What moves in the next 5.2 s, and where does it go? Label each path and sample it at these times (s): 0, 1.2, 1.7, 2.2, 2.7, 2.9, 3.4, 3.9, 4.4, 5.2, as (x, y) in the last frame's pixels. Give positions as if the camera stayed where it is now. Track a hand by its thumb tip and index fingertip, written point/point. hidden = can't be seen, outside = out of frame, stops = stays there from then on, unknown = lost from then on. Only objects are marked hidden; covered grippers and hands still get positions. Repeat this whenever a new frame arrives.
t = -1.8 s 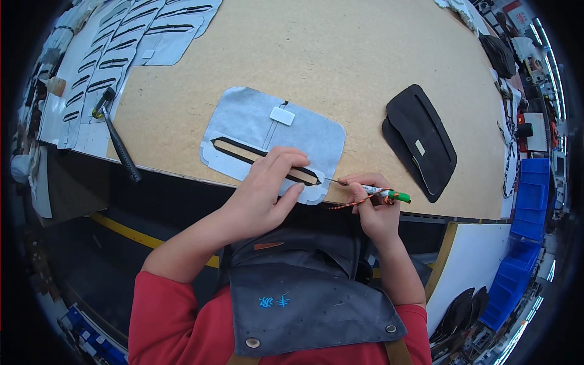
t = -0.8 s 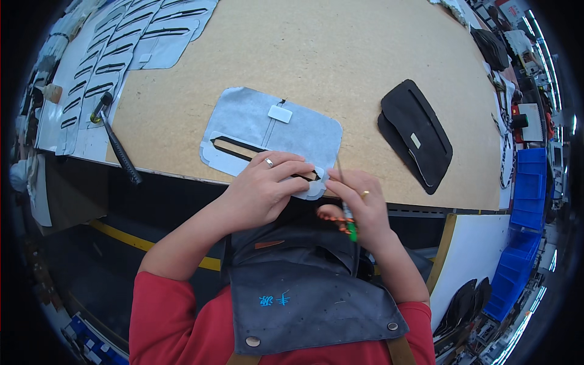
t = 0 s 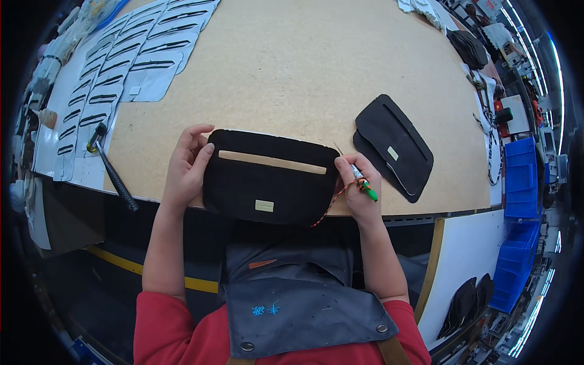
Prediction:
awl with green handle and orange cord: (359, 177) (335, 212) (330, 228) (329, 231) (347, 213) (342, 217) (339, 221) (365, 178) (347, 181) (351, 234)
black slotted bag panel with grey lining: (270, 179) (254, 176) (255, 180) (254, 180) (256, 180) (256, 180) (257, 182) (255, 181) stops
left hand: (211, 146)/(212, 127) (189, 181)/(198, 178) (289, 218)/(299, 200) (287, 217)/(299, 193) (287, 221)/(302, 203) (289, 222)/(304, 205) (295, 222)/(304, 206) (292, 220)/(303, 204) (284, 221)/(296, 211) (286, 218)/(297, 208)
right hand: (336, 159)/(334, 166) (322, 202)/(318, 193) (312, 213)/(310, 204) (311, 215)/(313, 207) (319, 214)/(318, 203) (318, 216)/(318, 205) (325, 218)/(316, 206) (337, 188)/(332, 187) (325, 192)/(318, 195) (326, 229)/(322, 219)

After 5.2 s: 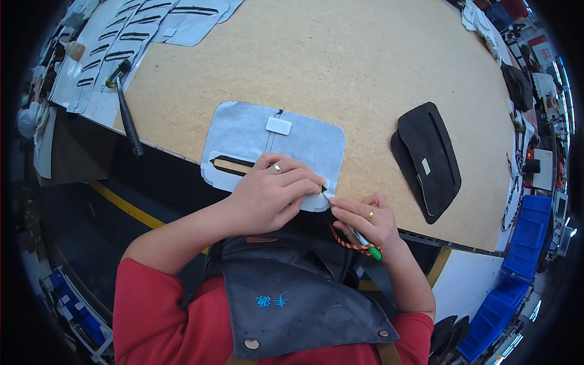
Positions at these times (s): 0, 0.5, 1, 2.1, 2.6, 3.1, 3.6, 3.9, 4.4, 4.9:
awl with green handle and orange cord: (360, 237) (368, 225) (386, 218) (387, 166) (408, 182) (461, 200) (439, 222) (427, 225) (414, 224) (412, 227)
black slotted bag panel with grey lining: (273, 151) (273, 152) (273, 153) (288, 155) (317, 152) (427, 157) stops
left hand: (298, 202)/(313, 195) (292, 203)/(312, 201) (294, 205)/(317, 201) (227, 110)/(232, 95) (222, 106)/(229, 89) (226, 92)/(232, 81) (199, 41)/(202, 36) (194, 44)/(197, 38) (195, 56)/(200, 46) (200, 49)/(206, 43)
right hand: (336, 224)/(336, 214) (340, 216)/(339, 208) (347, 211)/(348, 199) (360, 148)/(364, 149) (397, 158)/(402, 149) (463, 191)/(466, 187) (440, 201)/(445, 185) (424, 202)/(430, 184) (401, 195)/(405, 182) (398, 199)/(401, 187)

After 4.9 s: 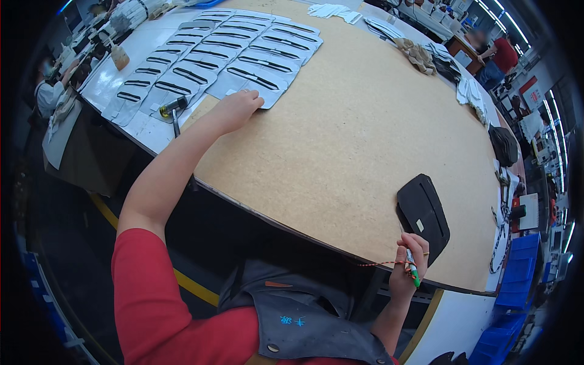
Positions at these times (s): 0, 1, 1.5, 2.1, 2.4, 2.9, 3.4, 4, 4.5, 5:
awl with green handle and orange cord: (412, 266) (388, 223) (381, 212) (360, 277) (377, 262) (370, 260) (366, 256) (389, 229) (382, 226) (364, 270)
black slotted bag panel with grey lining: (248, 86) (306, 206) stops
left hand: (250, 110)/(256, 105) (324, 241)/(331, 228) (319, 237)/(336, 227) (327, 233)/(334, 227) (328, 228)/(335, 224) (321, 239)/(333, 236) (325, 237)/(338, 227) (324, 237)/(342, 221) (319, 233)/(335, 229) (319, 234)/(334, 228)
right hand: (401, 246)/(403, 237) (374, 221)/(365, 221) (367, 213)/(358, 216) (344, 258)/(346, 250) (354, 251)/(357, 244) (353, 249)/(354, 243) (350, 244)/(352, 238) (377, 222)/(371, 225) (367, 223)/(362, 224) (353, 252)/(350, 248)

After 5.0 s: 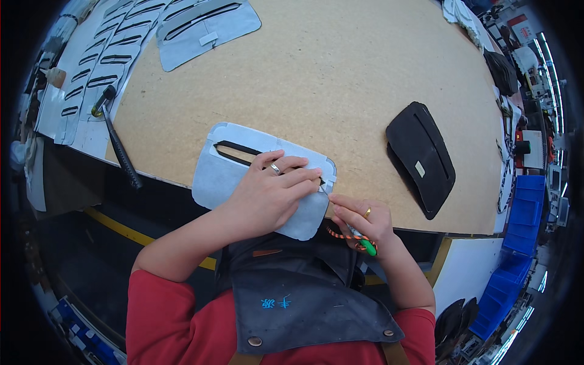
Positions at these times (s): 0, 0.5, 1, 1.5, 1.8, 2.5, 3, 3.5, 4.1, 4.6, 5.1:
awl with green handle and orange cord: (357, 235) (398, 227) (384, 203) (371, 183) (371, 177) (364, 239) (362, 234) (372, 222) (356, 234) (401, 198) (335, 227)
black slotted bag panel with grey lining: (263, 179) (293, 167) (297, 149) (283, 152) stops
left hand: (294, 197)/(311, 187) (279, 135)/(277, 117) (296, 204)/(299, 193) (302, 206)/(312, 198) (299, 206)/(311, 202) (304, 202)/(312, 196) (299, 205)/(314, 200) (301, 208)/(318, 197) (298, 211)/(317, 200) (302, 208)/(319, 193) (305, 200)/(320, 169)
right hand: (340, 212)/(335, 210) (376, 216)/(376, 208) (362, 199)/(354, 193) (351, 183)/(342, 186) (350, 180)/(343, 186) (337, 226)/(343, 220) (338, 221)/(341, 216) (345, 217)/(348, 209) (334, 218)/(337, 214) (376, 190)/(369, 184) (319, 219)/(324, 204)

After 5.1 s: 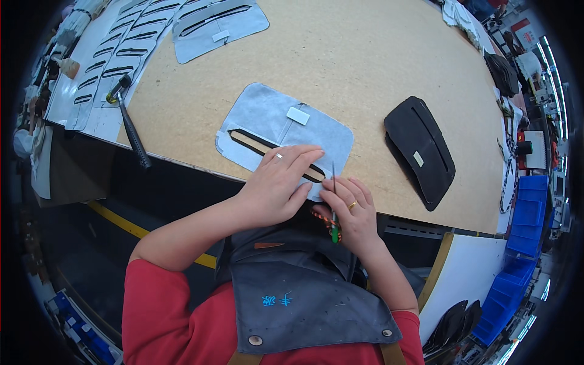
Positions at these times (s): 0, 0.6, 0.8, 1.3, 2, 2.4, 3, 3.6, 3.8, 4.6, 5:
awl with green handle and orange cord: (335, 214) (388, 173) (388, 171) (391, 173) (384, 164) (390, 170) (348, 194) (343, 195) (344, 195) (358, 200) (381, 222)
black slotted bag panel with grey lining: (285, 141) (294, 164) (295, 164) (301, 164) (296, 155) (289, 132) (281, 146) (276, 151) (277, 150) (281, 149) (299, 158)
left hand: (306, 187)/(321, 156) (249, 119)/(256, 100) (248, 117)/(257, 99) (251, 117)/(260, 100) (247, 109)/(257, 96) (220, 89)/(230, 76) (305, 192)/(312, 184) (299, 193)/(316, 189) (293, 191)/(315, 188) (292, 188)/(321, 187) (241, 158)/(255, 135)
right hand: (319, 207)/(324, 191) (370, 158)/(374, 163) (368, 154)/(369, 160) (373, 154)/(374, 161) (368, 146)/(368, 154) (376, 144)/(380, 148) (332, 181)/(339, 172) (328, 184)/(335, 174) (328, 183)/(335, 174) (333, 193)/(341, 179) (358, 197)/(365, 190)

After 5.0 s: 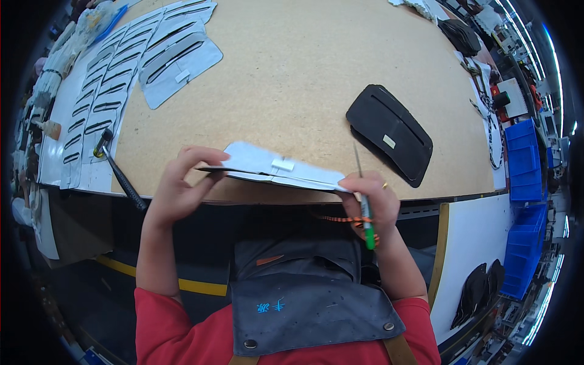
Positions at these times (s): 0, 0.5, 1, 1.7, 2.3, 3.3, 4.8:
awl with green handle and orange cord: (365, 210) (361, 164) (465, 155) (452, 165) (454, 164) (368, 178) (365, 165)
black slotted bag panel with grey lining: (278, 171) (277, 174) (399, 124) (397, 129) (392, 134) stops
black slotted bag panel with grey lining: (181, 70) (181, 70) (181, 70) (181, 70) (183, 65) (212, 168) (268, 178)
black slotted bag panel with grey lining: (173, 47) (173, 47) (173, 47) (173, 47) (173, 47) (213, 112) (192, 109)
left hand: (224, 182)/(231, 158) (223, 140)/(228, 122) (194, 119)/(200, 110) (201, 129)/(207, 120) (182, 93)/(181, 79) (199, 204)/(215, 203) (301, 199)/(309, 186)
right hand: (337, 192)/(342, 184) (337, 149)/(337, 155) (452, 128)/(447, 124) (448, 139)/(446, 134) (447, 147)/(445, 145) (342, 166)/(341, 149) (344, 168)/(337, 173)

